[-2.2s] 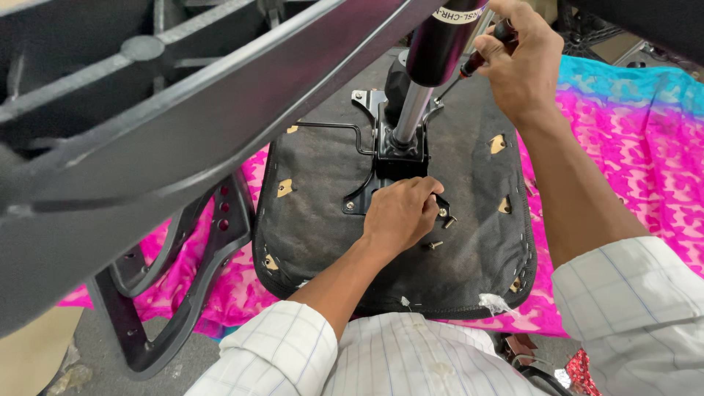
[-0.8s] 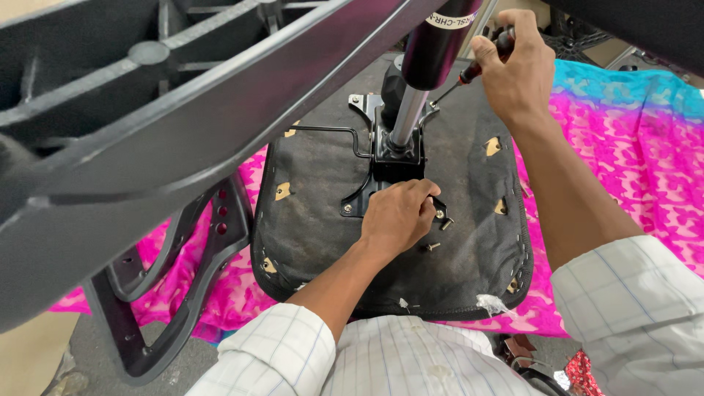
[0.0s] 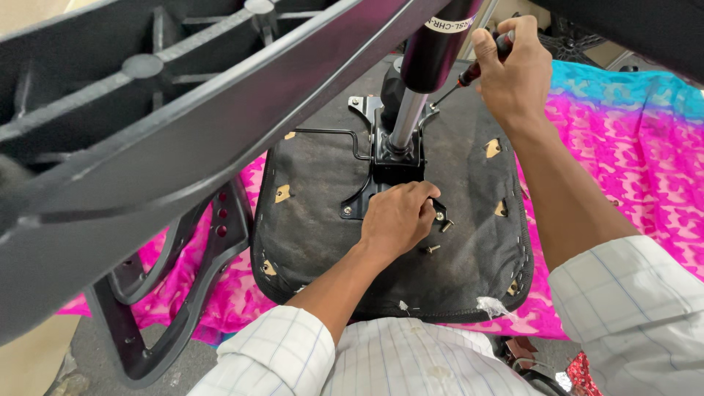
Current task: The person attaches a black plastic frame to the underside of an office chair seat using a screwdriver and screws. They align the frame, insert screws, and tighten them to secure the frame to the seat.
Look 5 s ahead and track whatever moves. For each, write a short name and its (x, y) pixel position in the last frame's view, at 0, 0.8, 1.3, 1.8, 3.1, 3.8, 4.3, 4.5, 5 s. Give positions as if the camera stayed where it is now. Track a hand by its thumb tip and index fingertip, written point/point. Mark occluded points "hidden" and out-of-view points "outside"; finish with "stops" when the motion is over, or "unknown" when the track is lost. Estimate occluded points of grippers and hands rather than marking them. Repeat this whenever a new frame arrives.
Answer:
red and black screwdriver: (472, 73) (476, 79) (471, 79) (468, 74) (468, 73) (471, 77) (466, 82) (472, 100) (463, 158)
right hand: (477, 37)/(500, 32) (493, 55)/(520, 22) (476, 50)/(500, 50) (470, 51)/(483, 22) (479, 61)/(498, 18) (483, 58)/(506, 21) (467, 66)/(484, 52) (477, 88)/(491, 81) (454, 174)/(470, 150)

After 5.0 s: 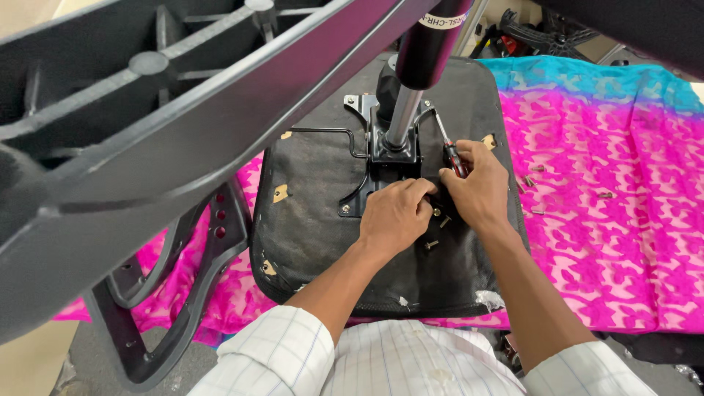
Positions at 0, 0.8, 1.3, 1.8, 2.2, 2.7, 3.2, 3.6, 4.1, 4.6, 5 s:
red and black screwdriver: (453, 156) (440, 168) (422, 176) (399, 194) stops
black plastic armrest frame: (179, 233) (179, 233) (179, 233) (130, 259) (99, 256) (106, 236) (123, 223) (134, 225) (105, 239) (119, 246) (70, 263)
left hand: (423, 200)/(429, 192) (380, 191)/(362, 154) (328, 205)/(305, 175) (218, 227)/(181, 214) (160, 245)/(115, 230) (156, 244)/(138, 233) (162, 244)/(135, 229) (167, 245)/(140, 223) (67, 258)/outside (53, 267)/(60, 232) (57, 264)/(58, 228)
right hand: (445, 172)/(460, 148) (438, 182)/(449, 165) (415, 175)/(430, 160) (273, 210)/(274, 193) (187, 231)/(191, 209) (147, 220)/(175, 192) (148, 196)/(191, 187) (168, 199)/(187, 191) (188, 189)/(185, 190) (203, 183)/(204, 195) (206, 226)/(216, 226)

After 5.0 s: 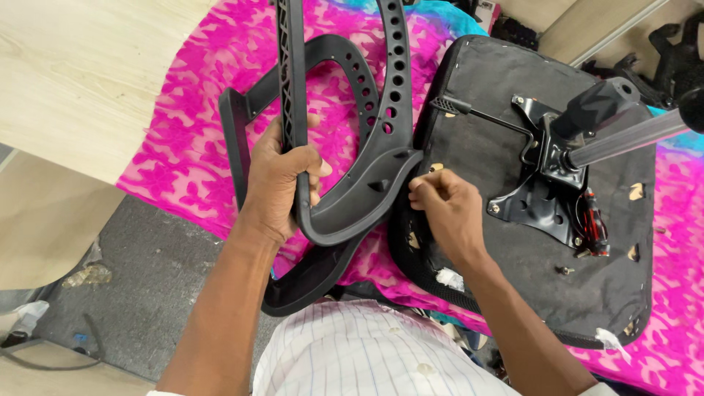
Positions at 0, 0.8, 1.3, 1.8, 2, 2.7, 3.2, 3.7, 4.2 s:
black plastic armrest frame: (368, 171) (356, 170) (351, 172) (366, 156) (373, 148) (382, 133) (380, 128) (394, 125) (454, 135)
black office chair seat with base: (535, 183) (535, 183) (535, 183) (535, 183) (532, 189) (540, 193) (541, 187) (547, 190) (554, 194)
left hand: (318, 161)/(312, 124) (344, 146)/(331, 115) (345, 140)/(339, 110) (367, 134)/(360, 111) (381, 128)/(378, 111) (392, 119)/(389, 107) (408, 101)/(396, 88) (441, 104)/(419, 99) (497, 124)/(461, 131)
right hand: (418, 179)/(413, 182) (387, 226)/(378, 182) (462, 101)/(442, 118) (438, 96)/(435, 100) (444, 96)/(440, 101) (449, 94)/(449, 99) (462, 84)/(463, 87) (491, 74)/(494, 78) (517, 70)/(513, 73)

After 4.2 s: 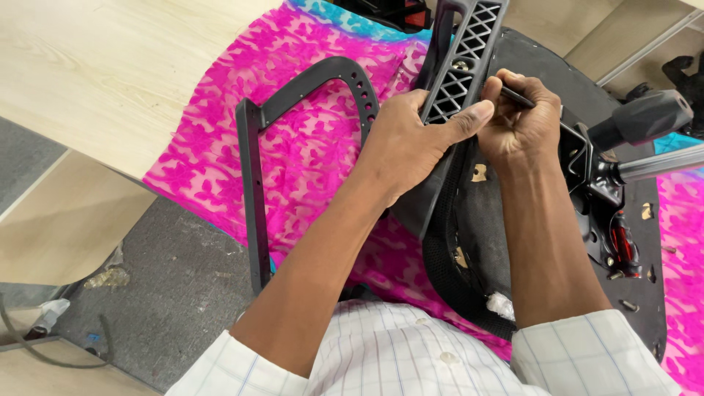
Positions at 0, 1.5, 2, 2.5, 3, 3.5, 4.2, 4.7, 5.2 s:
black plastic armrest frame: (445, 121) (471, 132) (474, 127) (474, 127) (478, 125) (475, 128) (495, 133) (499, 147) (494, 153)
black office chair seat with base: (559, 198) (580, 200) (580, 199) (581, 198) (585, 197) (577, 199) (588, 192) (588, 195) (583, 192)
left hand: (488, 113)/(458, 125) (477, 132)/(456, 140) (486, 119)/(456, 135) (489, 122)/(453, 136) (488, 122)/(462, 134) (487, 128)/(462, 132) (512, 137)/(476, 142) (500, 165)/(483, 151) (467, 152)/(449, 165)
right hand: (514, 73)/(511, 76) (547, 66)/(536, 74) (552, 54)/(551, 73) (556, 52)/(552, 69) (551, 54)/(552, 71) (557, 64)/(554, 74) (561, 49)/(557, 61) (572, 54)/(561, 63) (567, 69)/(549, 81)

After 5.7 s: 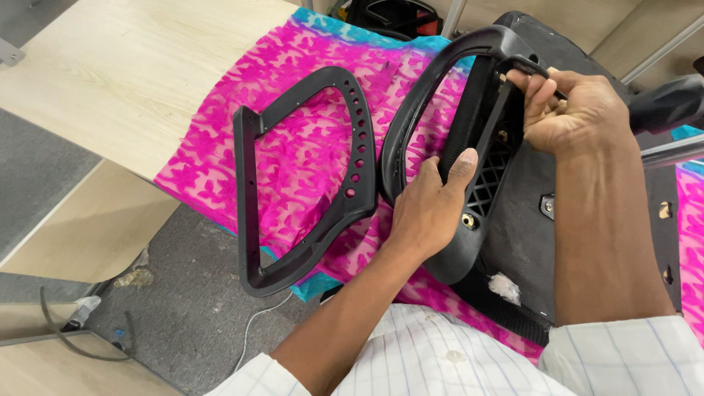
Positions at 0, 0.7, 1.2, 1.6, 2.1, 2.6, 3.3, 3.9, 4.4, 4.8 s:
black plastic armrest frame: (479, 152) (488, 149) (497, 147) (499, 146) (506, 144) (504, 147) (511, 145) stops
black office chair seat with base: (577, 181) (585, 178) (597, 177) (594, 177) (599, 177) (592, 178) stops
left hand: (470, 153)/(431, 160) (507, 190)/(467, 197) (511, 187)/(468, 192) (512, 184)/(471, 186) (517, 169)/(468, 190) (516, 172)/(491, 179) (529, 164)/(503, 163) (529, 152)/(493, 172) (525, 151)/(486, 172) (527, 147)/(504, 165)
right hand: (557, 67)/(536, 77) (555, 68)/(547, 69) (573, 114)/(566, 125) (560, 85)/(560, 112) (557, 81)/(579, 111) (557, 85)/(573, 110) (561, 85)/(577, 108) (572, 97)/(611, 89) (493, 203)/(542, 147) (462, 288)/(534, 175)

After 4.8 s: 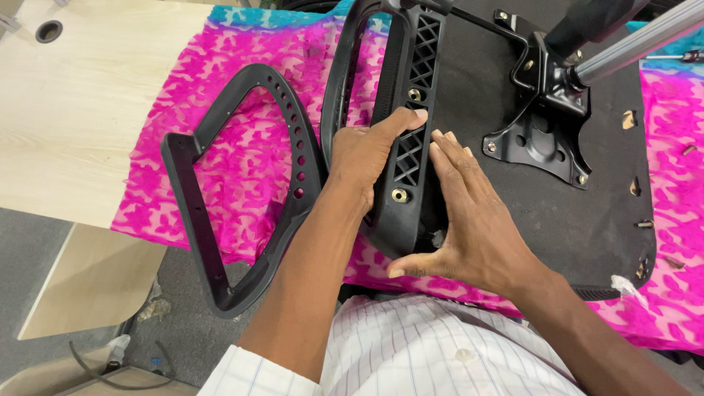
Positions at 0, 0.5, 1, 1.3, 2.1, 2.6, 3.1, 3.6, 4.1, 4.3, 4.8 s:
red and black screwdriver: (691, 56) (691, 56) (691, 56) (691, 56) (691, 56) (691, 56) (691, 56) (692, 68) outside (702, 115) (664, 171)
black plastic armrest frame: (409, 113) (405, 108) (406, 108) (404, 107) (398, 110) (411, 104) (414, 100) (415, 102) (412, 102) (409, 104) (396, 106)
left hand: (420, 117)/(414, 136) (382, 79)/(366, 129) (379, 91)/(374, 134) (383, 83)/(375, 125) (419, 117)/(407, 131) (425, 112)/(417, 119) (425, 108)/(416, 119) (428, 112)/(419, 122) (425, 110)/(416, 119) (425, 113)/(416, 123) (412, 114)/(403, 129)
right hand: (393, 279)/(437, 143) (384, 266)/(429, 137) (385, 268)/(421, 136) (385, 269)/(424, 135) (589, 168)/(600, 150) (646, 97)/(647, 96) (634, 80)/(649, 61) (640, 88)/(638, 78) outside (692, 121)/(692, 111) (632, 175)/(637, 168)

